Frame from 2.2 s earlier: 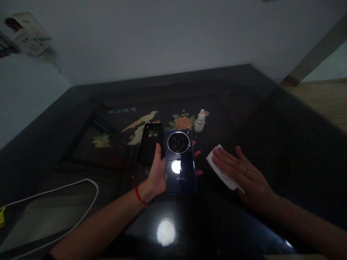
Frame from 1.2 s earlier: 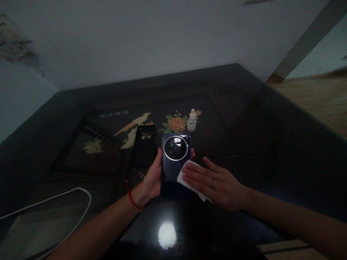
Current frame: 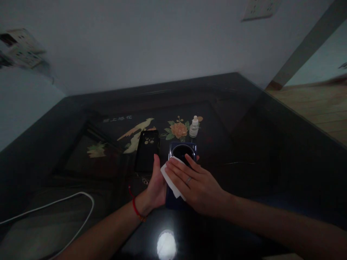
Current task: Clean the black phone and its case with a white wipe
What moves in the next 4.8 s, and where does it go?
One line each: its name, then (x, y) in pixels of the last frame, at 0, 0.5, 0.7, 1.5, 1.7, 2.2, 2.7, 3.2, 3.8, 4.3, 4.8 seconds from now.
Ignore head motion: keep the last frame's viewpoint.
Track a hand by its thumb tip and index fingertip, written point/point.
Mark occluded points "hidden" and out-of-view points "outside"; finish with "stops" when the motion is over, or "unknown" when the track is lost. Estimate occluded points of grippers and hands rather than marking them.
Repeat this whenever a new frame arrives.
dark blue-black smartphone: (182, 170) (181, 176) (180, 175) (179, 170) (178, 174) (179, 184) (179, 186) (178, 184) (179, 176) (178, 177) (177, 180)
white wipe: (172, 178) (201, 179) (201, 170) (184, 184) (209, 163) (176, 168) (177, 166) (177, 166) (179, 179) (230, 147) (217, 152)
left hand: (160, 156)/(184, 155) (162, 154)/(189, 155) (163, 157)/(191, 156) (160, 155)/(188, 156) (159, 154)/(187, 154) (162, 155)/(186, 156) (163, 156)/(186, 157) (162, 154)/(184, 154) (162, 155)/(184, 153) (164, 156)/(188, 156) (163, 153)/(188, 157)
right hand: (178, 187)/(165, 172) (207, 185)/(192, 173) (204, 178)/(194, 163) (193, 188)/(176, 177) (218, 170)/(205, 155) (185, 178)/(170, 165) (186, 176)/(172, 162) (184, 176)/(171, 162) (186, 187)/(171, 175) (232, 147)/(225, 140) (221, 154)/(210, 143)

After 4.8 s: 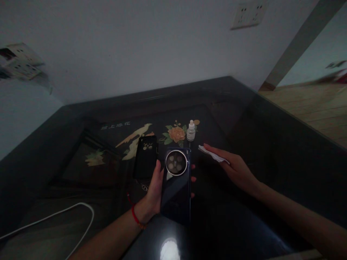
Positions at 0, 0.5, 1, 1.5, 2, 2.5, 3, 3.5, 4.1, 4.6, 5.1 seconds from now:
dark blue-black smartphone: (176, 185) (179, 198) (173, 181) (171, 172) (172, 169) (169, 155) (174, 158) (180, 160) (184, 159) (179, 179) (179, 184)
black phone case: (145, 157) (145, 157) (145, 157) (145, 157) (145, 157) (145, 157) (145, 157) (147, 157) (153, 137) (141, 150) (140, 152)
white wipe: (214, 155) (186, 152) (187, 179) (210, 151) (205, 153) (208, 153) stops
left hand: (161, 158)/(185, 161) (163, 160)/(191, 173) (160, 159)/(184, 158) (157, 154)/(176, 152) (159, 153)/(174, 149) (164, 151)/(160, 139) (167, 156)/(142, 131) (139, 146)/(140, 145) (162, 151)/(158, 133) (149, 154)/(160, 140) (149, 160)/(153, 132)
right hand: (218, 157)/(207, 146) (192, 152)/(176, 152) (197, 189)/(182, 173) (217, 164)/(207, 146) (202, 162)/(197, 149) (177, 180)/(184, 148) (184, 185)/(183, 152) (194, 171)/(184, 157) (200, 163)/(182, 169) (200, 174)/(171, 198) (198, 173)/(168, 205)

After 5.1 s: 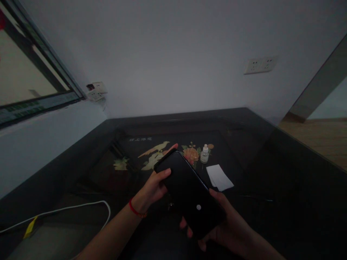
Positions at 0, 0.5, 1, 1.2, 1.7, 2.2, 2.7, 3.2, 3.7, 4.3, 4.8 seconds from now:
dark blue-black smartphone: (191, 194) (189, 197) (185, 191) (186, 186) (184, 180) (186, 180) (184, 181) (184, 185) (182, 190) (180, 189) (180, 188)
black phone case: (163, 163) (183, 191) (182, 188) (186, 186) (184, 180) (186, 180) (185, 180) (184, 185) (182, 190) (180, 189) (180, 188)
left hand: (171, 169)/(175, 149) (169, 176)/(175, 146) (171, 170)/(178, 151) (171, 163)/(178, 154) (162, 156)/(172, 151) (163, 161)/(171, 149) (166, 162)/(172, 148) (169, 160)/(178, 151) (173, 162)/(181, 160) (171, 157)/(175, 154) (171, 156)/(175, 154)
right hand: (207, 188)/(181, 211) (206, 190)/(179, 212) (202, 185)/(188, 206) (209, 182)/(210, 220) (200, 195)/(197, 200) (203, 195)/(196, 193) (202, 197)/(197, 196) (201, 203)/(190, 197) (200, 222)/(185, 204) (197, 223)/(185, 203) (197, 218)/(186, 201)

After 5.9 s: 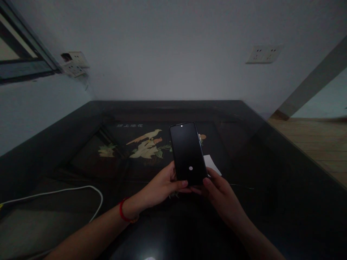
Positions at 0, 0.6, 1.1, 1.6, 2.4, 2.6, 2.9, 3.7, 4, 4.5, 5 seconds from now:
dark blue-black smartphone: (188, 155) (178, 169) (195, 193) (196, 195) (197, 202) (186, 186) (179, 170) (180, 163) stops
black phone case: (188, 155) (178, 169) (195, 193) (196, 195) (197, 202) (186, 186) (179, 170) (180, 163) stops
white wipe: (212, 165) (212, 165) (212, 165) (212, 165) (212, 165) (212, 165) (212, 165) (212, 165) (212, 165) (211, 172) (203, 167)
left hand: (190, 183)/(190, 165) (173, 156)/(178, 153) (199, 194)/(193, 169) (201, 195)/(197, 172) (205, 205)/(200, 179) (187, 173)/(180, 161) (171, 156)/(169, 149) (177, 155)/(175, 152) (178, 156)/(175, 151) (171, 154)/(167, 146) (170, 161)/(173, 151)
right hand: (201, 177)/(195, 170) (193, 188)/(191, 189) (214, 166)/(203, 165) (213, 168)/(204, 168) (210, 170)/(202, 169) (223, 160)/(212, 154) (195, 177)/(192, 164) (186, 166)/(185, 158) (184, 164)/(185, 160) (202, 161)/(197, 155) (203, 178)/(198, 167)

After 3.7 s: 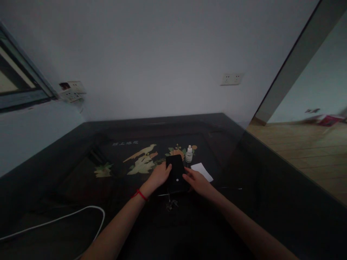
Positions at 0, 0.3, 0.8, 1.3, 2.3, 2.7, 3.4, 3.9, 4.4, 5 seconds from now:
white wipe: (202, 172) (202, 172) (201, 176) (194, 172) (192, 168) stops
left hand: (173, 167)/(171, 164) (174, 167)/(171, 164) (168, 166)/(163, 160) (167, 173)/(169, 164) (156, 165)/(158, 158) (140, 159)/(140, 157) (163, 165)/(155, 155) (168, 172)/(162, 158) (170, 172)/(163, 158) (171, 174)/(166, 158)
right hand: (182, 175)/(180, 168) (180, 174)/(181, 170) (195, 169)/(191, 164) (198, 185)/(193, 176) (207, 153)/(207, 152) (217, 150)/(214, 153) (189, 169)/(187, 163) (186, 172)/(184, 166) (189, 173)/(186, 162) (187, 175)/(184, 162)

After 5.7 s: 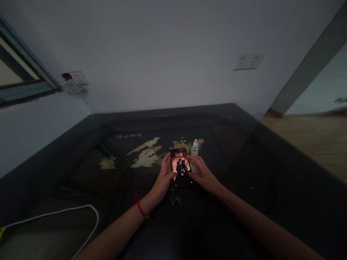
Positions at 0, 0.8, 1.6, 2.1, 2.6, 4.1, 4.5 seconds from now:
dark blue-black smartphone: (181, 168) (175, 166) (175, 181) (171, 177) (170, 178) (173, 185) (174, 186)
black phone case: (181, 168) (175, 166) (175, 181) (171, 177) (170, 178) (173, 185) (174, 186)
left hand: (177, 174)/(171, 153) (174, 166)/(168, 156) (170, 184)/(168, 168) (158, 170)/(156, 168) (152, 172)/(153, 171) (153, 172)/(154, 171) (154, 173)/(154, 172)
right hand: (188, 173)/(185, 157) (187, 173)/(183, 161) (200, 174)/(199, 170) (197, 181)/(193, 174) (198, 183)/(192, 171) (203, 179)/(193, 174) (203, 181)/(193, 175)

